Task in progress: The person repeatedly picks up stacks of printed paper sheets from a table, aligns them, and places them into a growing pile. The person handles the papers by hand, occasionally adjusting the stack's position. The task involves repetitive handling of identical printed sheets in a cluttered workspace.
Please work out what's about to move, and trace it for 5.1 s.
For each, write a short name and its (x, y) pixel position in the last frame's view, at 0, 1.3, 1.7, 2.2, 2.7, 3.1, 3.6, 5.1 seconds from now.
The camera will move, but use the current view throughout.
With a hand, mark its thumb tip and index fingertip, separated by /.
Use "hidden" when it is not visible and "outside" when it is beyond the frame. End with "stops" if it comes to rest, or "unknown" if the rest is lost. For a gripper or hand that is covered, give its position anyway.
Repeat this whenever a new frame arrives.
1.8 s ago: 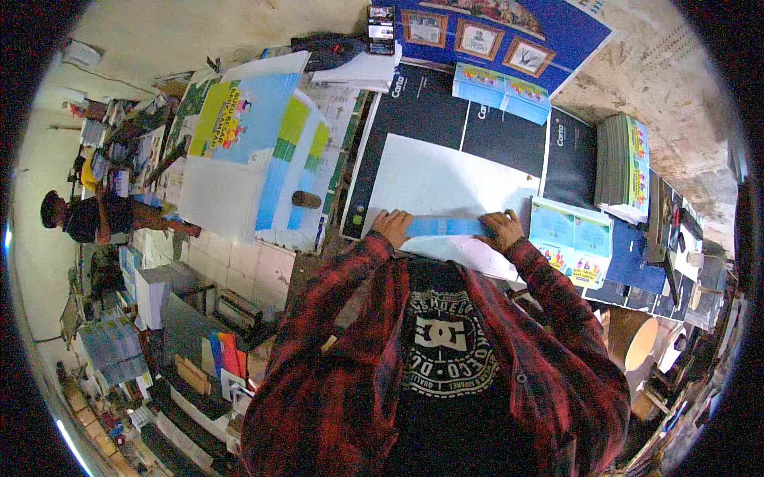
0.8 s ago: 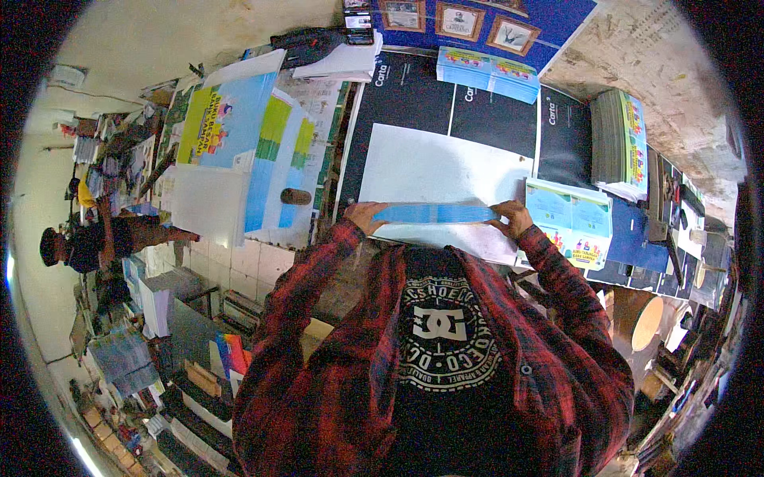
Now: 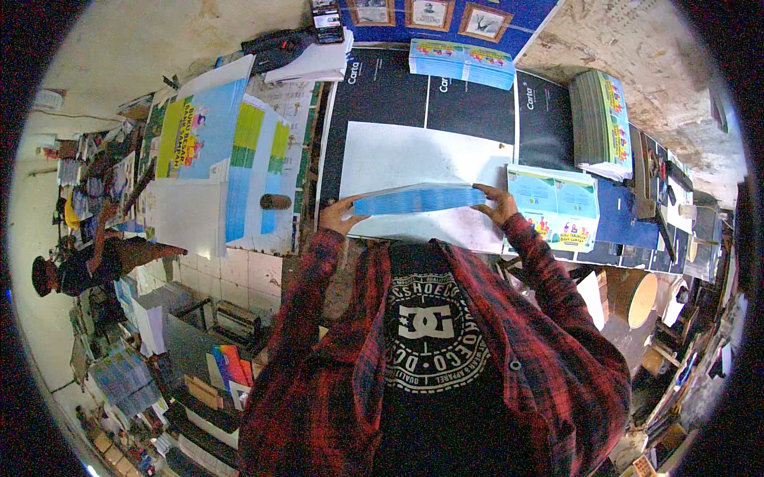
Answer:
stack of folded blue printed sheets: (419, 199) (459, 92) (470, 61) (469, 73) (459, 61) (458, 56) (466, 51) (466, 53)
left hand: (366, 216)/(360, 194) (328, 162)/(288, 131) (319, 194)/(299, 170) (313, 199)/(304, 181) (356, 86)/(365, 87) (325, 111)/(339, 110) (277, 168)/(293, 160) (493, 200)/(493, 208)
right hand: (475, 208)/(477, 183) (468, 93)/(474, 87) (492, 58)/(483, 74) (483, 71)/(485, 101) (474, 62)/(479, 95) (492, 64)/(493, 97) (462, 63)/(447, 52) (580, 200)/(588, 216)

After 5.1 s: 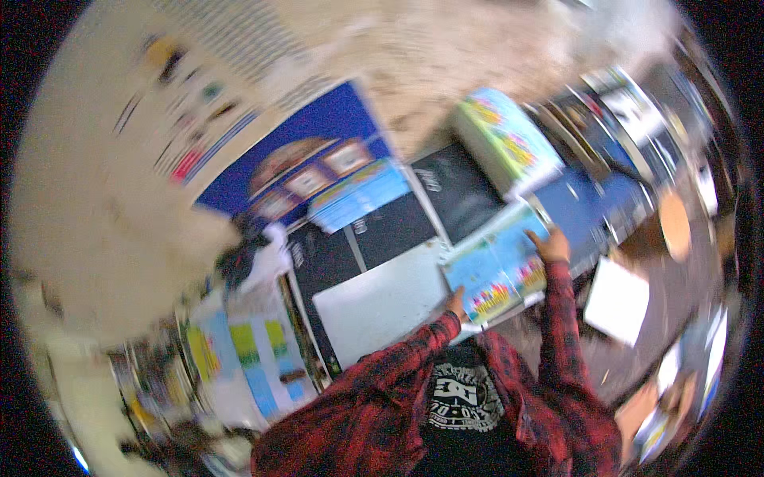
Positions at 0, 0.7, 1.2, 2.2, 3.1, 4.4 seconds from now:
stack of colorful printed sheets: (499, 265) (516, 256) (493, 274) (389, 272) (358, 305) (343, 334)
left hand: (460, 285)/(468, 288) (484, 272)/(484, 273) (450, 277)/(446, 272) (362, 307)/(351, 300) (379, 332)/(339, 329) (352, 334)/(343, 332)
right hand: (527, 233)/(549, 235) (540, 232)/(567, 225) (512, 243)/(513, 232) (423, 254)/(419, 241) (381, 316)/(382, 298) (318, 295)/(327, 304)

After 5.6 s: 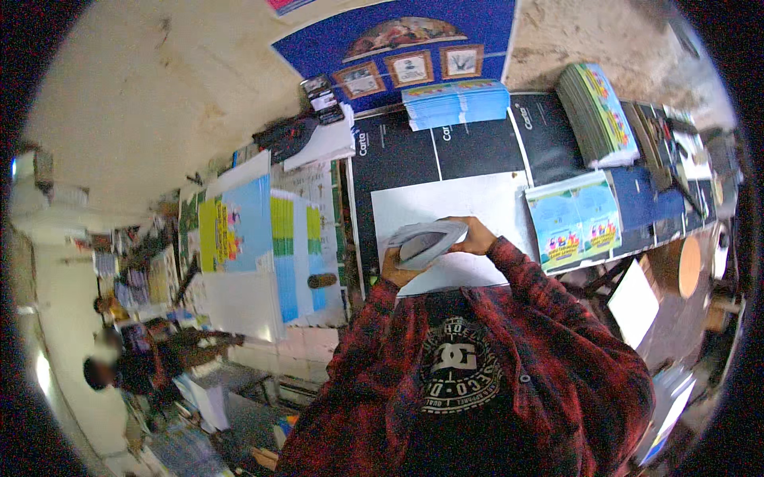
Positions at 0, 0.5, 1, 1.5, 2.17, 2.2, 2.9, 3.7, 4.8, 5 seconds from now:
stack of colorful printed sheets: (427, 242) (439, 227) (442, 230) (440, 238) (442, 234) (443, 234) (444, 234) (443, 234) (450, 234) (450, 234)
left hand: (421, 253)/(419, 232) (434, 263)/(425, 250) (428, 233)/(439, 235) (420, 244)/(430, 243) (421, 242)/(426, 242) (420, 244)/(424, 242) (436, 236)/(436, 239) (435, 240)/(435, 241) (437, 235)/(440, 238) (432, 238)/(437, 240)
right hand: (446, 250)/(439, 226) (452, 246)/(448, 226) (452, 229)/(454, 231) (463, 238)/(467, 236) (465, 229)/(471, 235) (469, 228)/(474, 234) (451, 234)/(458, 235) (467, 222)/(464, 224) (462, 231)/(477, 212) (468, 230)/(479, 213)

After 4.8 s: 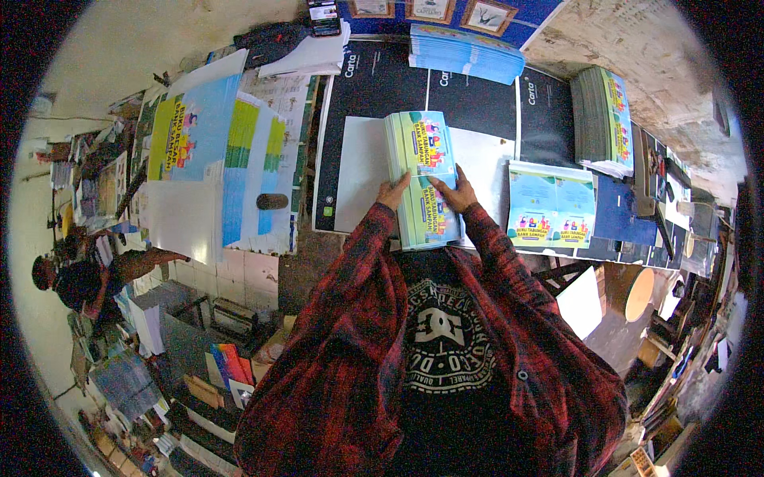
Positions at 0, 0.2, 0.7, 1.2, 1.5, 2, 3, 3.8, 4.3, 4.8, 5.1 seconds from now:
stack of colorful printed sheets: (421, 179) (422, 180) (421, 180) (408, 182) (426, 180) (413, 182) (413, 180) (402, 181) (407, 182) (422, 179) (404, 182)
left hand: (408, 177)/(409, 180) (402, 179)/(406, 182) (414, 180)/(412, 181) (387, 189)/(389, 180) (410, 174)/(412, 178) (403, 184)/(401, 179) (389, 181)/(392, 178) (380, 184)/(381, 176) (377, 176)/(384, 179) (405, 165)/(410, 175) (375, 181)/(379, 177)
right hand: (436, 180)/(455, 165) (444, 181)/(458, 167) (441, 179)/(459, 163) (443, 191)/(461, 160) (451, 172)/(456, 162) (438, 189)/(449, 165) (436, 183)/(454, 155) stops

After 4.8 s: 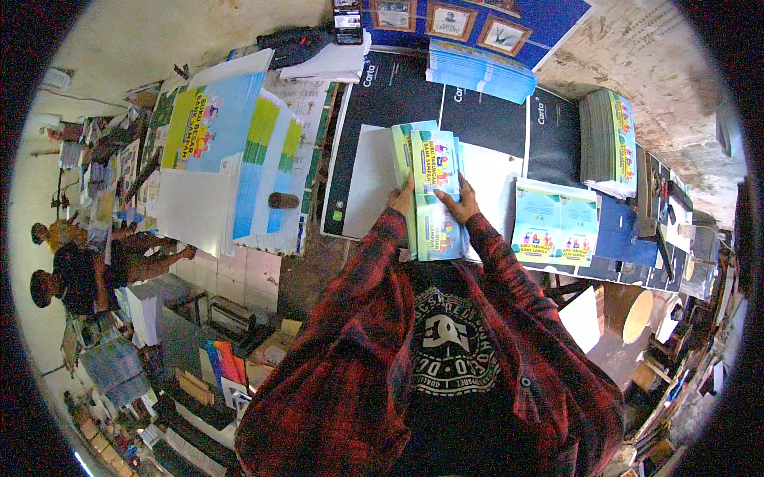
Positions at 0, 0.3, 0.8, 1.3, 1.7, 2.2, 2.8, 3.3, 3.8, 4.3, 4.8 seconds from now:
stack of colorful printed sheets: (427, 192) (411, 193) (421, 190) (427, 191) (409, 193) (408, 192) (426, 191) (415, 195) (428, 194) (411, 183) (431, 194)
left hand: (412, 178)/(417, 187) (383, 191)/(386, 188) (389, 180)/(394, 185) (422, 187)/(412, 183) (391, 188)/(392, 184) (372, 182)/(380, 183) (416, 176)/(413, 178) (392, 183)/(377, 176) (430, 206)/(408, 204) (381, 244)/(361, 234) (440, 224)/(432, 169)
right hand: (441, 193)/(457, 171) (443, 195)/(452, 172) (448, 190)/(462, 174) (435, 190)/(446, 171) (439, 191)/(442, 171) (444, 192)/(460, 166) (433, 193)/(456, 169) (429, 196)/(463, 168) (430, 197)/(446, 187) (429, 198)/(432, 168) (441, 217)/(441, 171)

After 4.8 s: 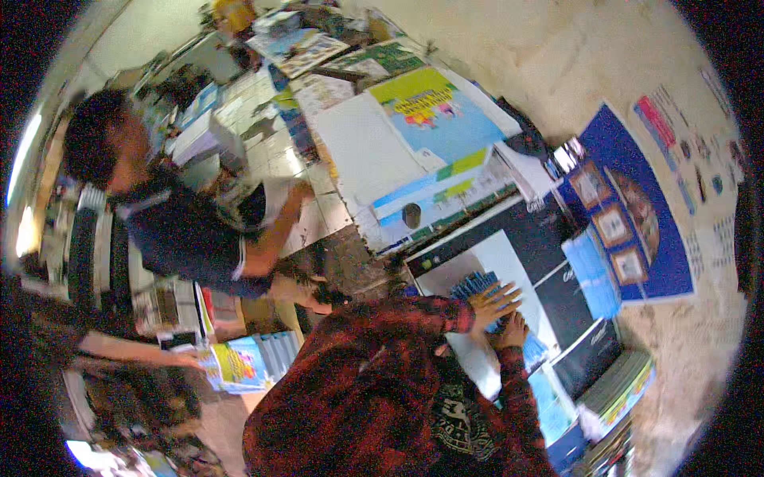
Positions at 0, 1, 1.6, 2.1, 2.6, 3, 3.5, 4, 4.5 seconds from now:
stack of colorful printed sheets: (495, 315) (483, 322) (480, 322) (483, 322) (489, 326) (479, 326) (479, 318) (479, 328) (481, 328)
left hand: (485, 340)/(519, 301) (462, 303)/(467, 295) (472, 300)/(473, 297) (467, 293)/(466, 291) (467, 296)/(467, 295) (461, 300)/(466, 289) (447, 300)/(463, 279) (509, 326)/(515, 312) (499, 324)/(510, 311)
right hand: (481, 336)/(511, 306) (499, 354)/(516, 334) (512, 356)/(528, 341) (518, 359)/(530, 349) (518, 363)/(526, 356) (488, 359)/(512, 344) (495, 350)/(512, 338) (494, 351)/(500, 339) (507, 327)/(521, 319)

